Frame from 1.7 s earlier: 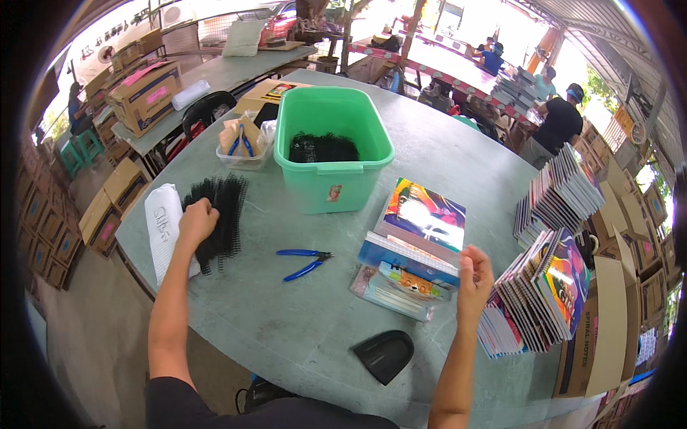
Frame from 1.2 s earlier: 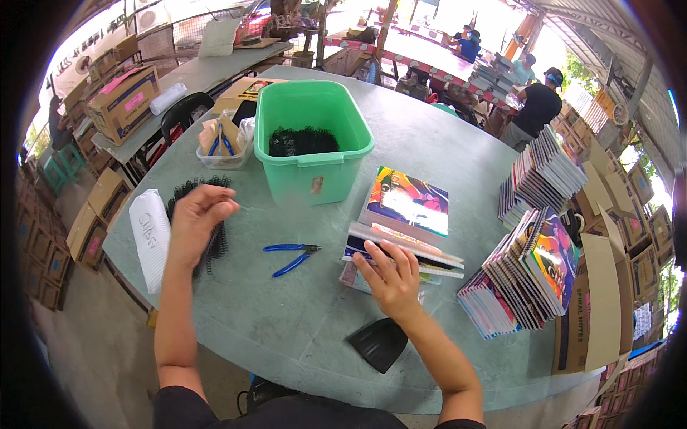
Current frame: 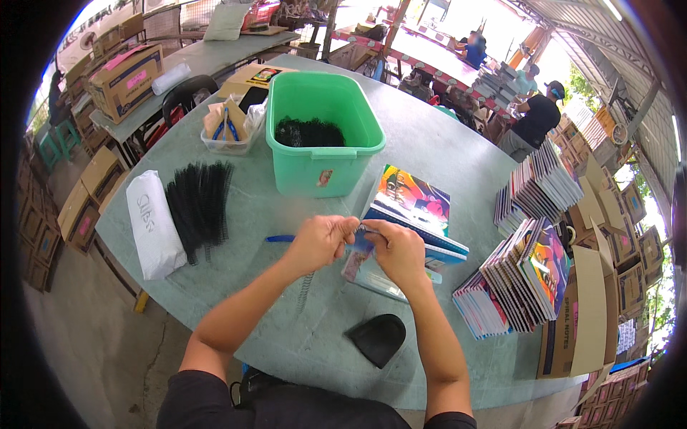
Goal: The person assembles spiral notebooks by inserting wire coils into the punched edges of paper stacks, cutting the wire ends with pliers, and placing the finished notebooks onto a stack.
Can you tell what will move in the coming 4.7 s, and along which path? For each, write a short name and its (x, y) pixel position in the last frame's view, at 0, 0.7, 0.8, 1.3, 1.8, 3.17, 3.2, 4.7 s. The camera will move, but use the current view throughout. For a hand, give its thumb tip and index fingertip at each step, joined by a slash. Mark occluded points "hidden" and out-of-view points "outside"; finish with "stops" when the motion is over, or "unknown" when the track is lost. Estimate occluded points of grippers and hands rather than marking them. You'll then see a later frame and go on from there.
black rubber pad: (378, 339) (378, 339) (378, 339) (378, 339) (378, 339) (378, 235) (376, 239) (347, 315)
black wire coil: (309, 279) (321, 247) (323, 242) (332, 220) (331, 220) (317, 204) (314, 203) (314, 212)
left hand: (356, 218)/(350, 241) (357, 221)/(352, 216) (356, 224)/(352, 216) (350, 229)/(345, 222) (365, 290)/(366, 275) (353, 219)/(365, 206) (354, 226)/(366, 215) (374, 235)/(378, 218)
right hand: (370, 236)/(368, 225) (367, 228)/(368, 221) (368, 229)/(369, 219) (366, 225)/(370, 221) (374, 223)/(375, 211) (403, 243)/(405, 240) (403, 241)/(405, 237) (383, 235)/(386, 227)

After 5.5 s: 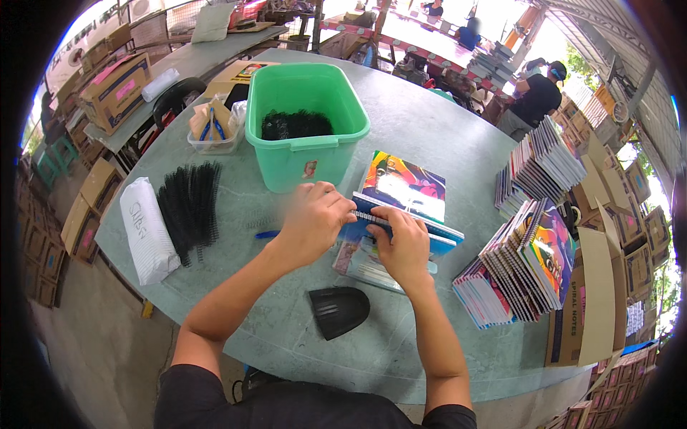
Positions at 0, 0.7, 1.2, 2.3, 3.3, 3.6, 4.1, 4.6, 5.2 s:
black rubber pad: (338, 310) (349, 307) (329, 319) (376, 241) (399, 239) (398, 261) (384, 299) (363, 303) (363, 303)
black wire coil: (311, 217) (329, 206) (321, 214) (331, 223) (349, 209) (361, 215) (366, 210) (351, 222) (343, 219)
left hand: (352, 219)/(351, 207) (354, 301)/(362, 281) (351, 272)/(357, 252) (364, 245)/(375, 234) (365, 236)/(380, 219) (377, 257)/(394, 246) (384, 277)/(395, 260) (381, 248)/(385, 231) (376, 269)/(378, 251)
right hand: (373, 223)/(377, 214) (377, 225)/(382, 215) (378, 226)/(381, 215) (410, 242)/(410, 238) (423, 241)/(426, 236) (425, 241)/(426, 241) (419, 243)/(425, 235) (397, 247)/(403, 228) (400, 235)/(403, 225)

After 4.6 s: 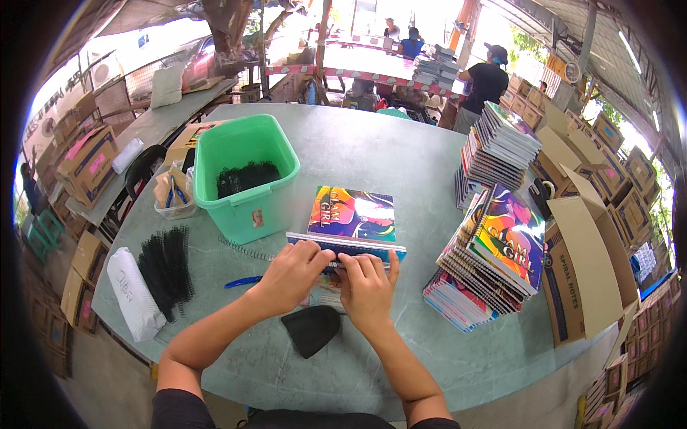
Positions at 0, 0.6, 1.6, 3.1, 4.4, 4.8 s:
black rubber pad: (311, 329) (311, 329) (326, 275) (352, 284) (350, 344) (350, 344)
black wire coil: (292, 260) (287, 259) hidden hidden (315, 248) (315, 249)
left hand: (325, 278)/(324, 261) (329, 299)/(326, 282) (317, 254)/(321, 238) (352, 257)/(359, 242) (375, 265)/(370, 251) (374, 271)/(366, 260)
right hand: (343, 274)/(342, 256) (344, 262)/(343, 252) (361, 259)/(354, 252) (397, 257)/(374, 255) (388, 261)/(389, 257) (392, 261)/(391, 258)

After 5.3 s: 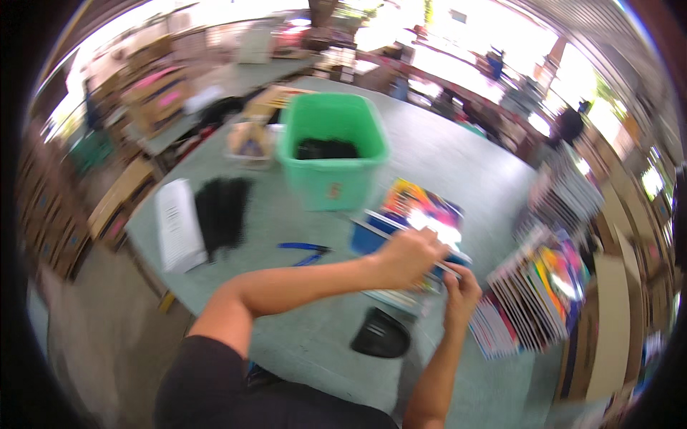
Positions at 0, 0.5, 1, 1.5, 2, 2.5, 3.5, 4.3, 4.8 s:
blue-handled cutting pliers: (309, 252) (309, 252) (309, 252) (309, 252) (317, 244) (350, 232) (345, 234) (341, 236) (331, 255)
black wire coil: (384, 237) (394, 244) (400, 246) (407, 252) (416, 250) (424, 244) (421, 257) stops
left hand: (431, 269)/(435, 255) (446, 283)/(449, 270) (443, 283)/(453, 275) (384, 287)/(387, 271) (320, 254)/(323, 235) (353, 241)/(357, 241) (353, 243)/(340, 235) (345, 248)/(338, 244) (344, 246)/(347, 259)
right hand: (449, 274)/(453, 263) (436, 280)/(438, 278) (438, 280)/(441, 271) (451, 281)/(454, 271) (364, 234)/(369, 216) (373, 223)/(363, 207) (367, 230)/(354, 221) (364, 231)/(353, 221) (366, 231)/(373, 220)

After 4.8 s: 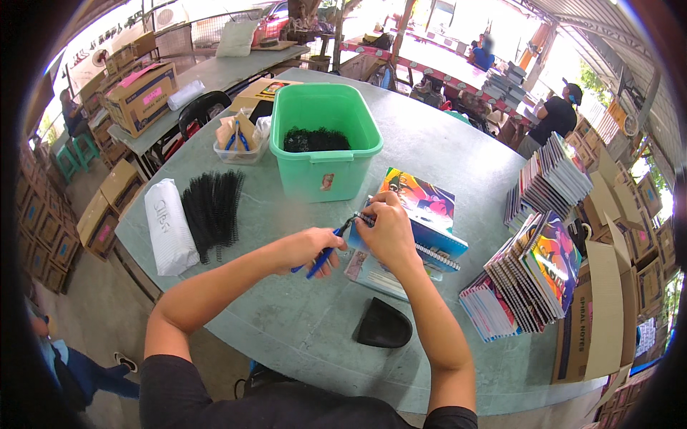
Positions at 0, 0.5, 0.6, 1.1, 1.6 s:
blue-handled cutting pliers: (327, 248) (340, 229) (340, 229) (293, 256) (300, 253)
colorful notebook with blue back: (408, 251) (404, 252) (407, 248) (394, 255) (593, 205)
left hand: (340, 238)/(343, 251) (342, 236)/(332, 242) (345, 240)/(333, 243) (298, 265)/(292, 247) (302, 261)/(297, 245)
right hand: (361, 222)/(367, 211) (358, 223)/(366, 213) (360, 214)/(367, 197) (402, 268)/(404, 245) (609, 242)/(609, 232)

